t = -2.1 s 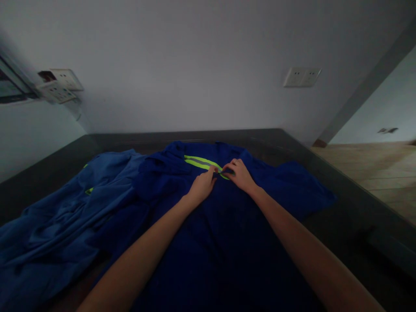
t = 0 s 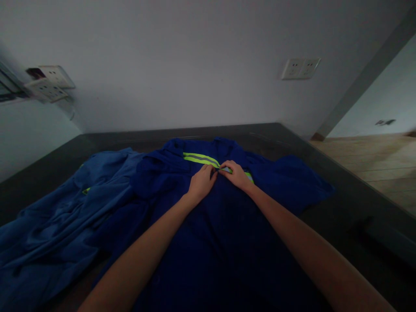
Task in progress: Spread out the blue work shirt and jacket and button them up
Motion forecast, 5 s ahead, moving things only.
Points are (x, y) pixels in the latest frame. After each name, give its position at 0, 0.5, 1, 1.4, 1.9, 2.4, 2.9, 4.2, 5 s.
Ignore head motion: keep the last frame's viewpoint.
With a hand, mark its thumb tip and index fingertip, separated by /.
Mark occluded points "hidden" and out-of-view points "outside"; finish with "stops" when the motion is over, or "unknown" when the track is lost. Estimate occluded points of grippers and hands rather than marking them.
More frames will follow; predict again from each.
left hand: (215, 173)/(215, 173) (215, 172)/(216, 174) (215, 172)/(215, 175) (215, 173)/(215, 175) (215, 171)/(214, 174) (214, 171)/(214, 175) (216, 172)/(217, 166) (216, 173)/(216, 169) (211, 166)/(212, 166)
right hand: (219, 171)/(219, 171) (219, 172)/(218, 172) (219, 175)/(220, 172) (219, 171)/(220, 171) (220, 168)/(222, 171) (219, 172)/(217, 174) (220, 172)/(217, 172) (221, 171)/(219, 172) (237, 153)/(236, 155)

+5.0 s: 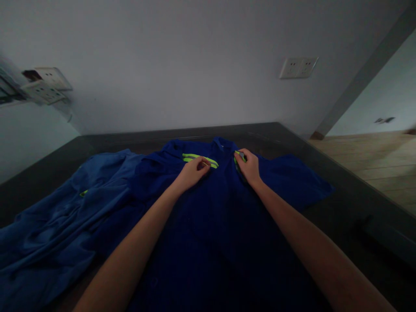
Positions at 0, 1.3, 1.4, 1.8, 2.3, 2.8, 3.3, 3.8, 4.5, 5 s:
dark blue work jacket with neon stripes: (217, 218) (217, 223) (217, 223) (216, 225) stops
left hand: (208, 167)/(210, 166) (208, 180)/(214, 180) (209, 183)/(215, 184) (209, 185)/(209, 187) (209, 182)/(208, 186) (208, 183)/(206, 188) (210, 185)/(210, 189) (212, 186)/(215, 181) (211, 183)/(213, 176) (205, 195)/(204, 192)
right hand: (235, 153)/(234, 156) (216, 179)/(217, 181) (217, 178)/(218, 181) (213, 182)/(213, 184) (213, 184)/(216, 187) (213, 181)/(215, 184) (214, 182)/(216, 187) (216, 180)/(218, 184) (218, 179)/(218, 182) (234, 158)/(234, 160)

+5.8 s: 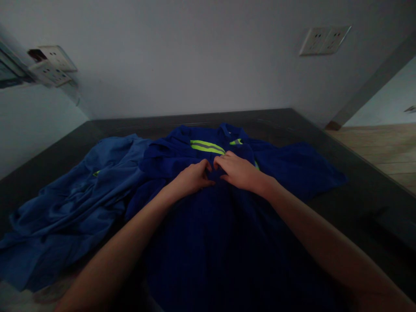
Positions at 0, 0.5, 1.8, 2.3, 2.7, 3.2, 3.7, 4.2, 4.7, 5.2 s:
dark blue work jacket with neon stripes: (224, 211) (224, 210) (228, 208) (227, 207) (228, 208) (228, 207) (228, 207) (228, 208) (229, 208) (235, 205)
left hand: (212, 184)/(212, 173) (213, 172)/(209, 176) (224, 169)/(220, 174) (220, 169)/(218, 172) (220, 168)/(218, 172) (224, 169)/(224, 162) (225, 170)/(220, 169) (224, 173)/(221, 172) (223, 167)/(224, 158) (216, 175)/(217, 166)
right hand: (222, 176)/(216, 172) (219, 177)/(217, 174) (225, 170)/(225, 171) (224, 165)/(226, 167) (224, 165)/(222, 169) (226, 164)/(225, 167) (227, 165)/(227, 169) (226, 169)/(227, 174) (232, 158)/(232, 162) (252, 141)/(249, 144)

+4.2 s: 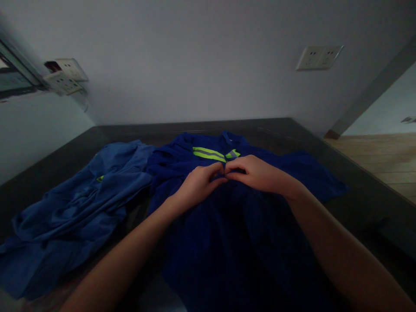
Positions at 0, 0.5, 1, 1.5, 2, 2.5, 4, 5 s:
left hand: (226, 181)/(223, 180) (225, 175)/(226, 166) (218, 183)/(219, 174) (222, 190)/(219, 188) (218, 172)/(215, 171) (216, 181)/(209, 190) (220, 180)/(216, 185) (225, 185)/(216, 184)
right hand: (228, 177)/(229, 182) (234, 167)/(234, 170) (253, 150)/(250, 152) (241, 156)/(234, 152) (224, 179)/(221, 175) (219, 183)/(219, 186) (220, 177)/(220, 181) (222, 179)/(224, 185)

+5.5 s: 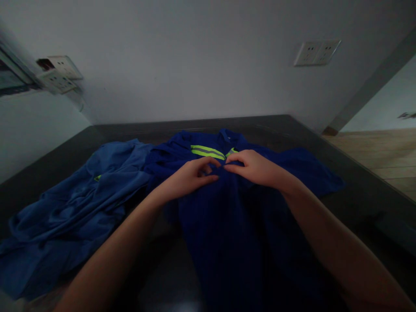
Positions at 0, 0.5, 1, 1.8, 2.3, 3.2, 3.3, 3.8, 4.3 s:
left hand: (218, 177)/(220, 170) (215, 182)/(211, 185) (227, 189)/(210, 190) (223, 176)/(211, 176) (211, 186)/(214, 184) (217, 180)/(209, 185) (217, 179)/(208, 184) (219, 179)/(217, 182) (219, 180)/(218, 176)
right hand: (224, 168)/(224, 172) (247, 152)/(246, 156) (245, 155)/(244, 157) (219, 183)/(229, 183) (221, 182)/(222, 183) (222, 177)/(226, 181) (221, 177)/(227, 182) (226, 179)/(229, 182) (225, 180)/(228, 183)

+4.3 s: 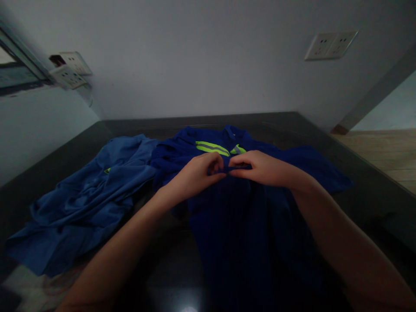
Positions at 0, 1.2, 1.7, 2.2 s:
dark blue work jacket with neon stripes: (240, 209) (252, 197) (215, 191) (224, 215)
left hand: (223, 175)/(223, 171) (215, 174)/(214, 166) unknown
right hand: (230, 175)/(232, 178) (360, 82)/(345, 79) (277, 145)/(273, 145) (263, 160)/(260, 161)

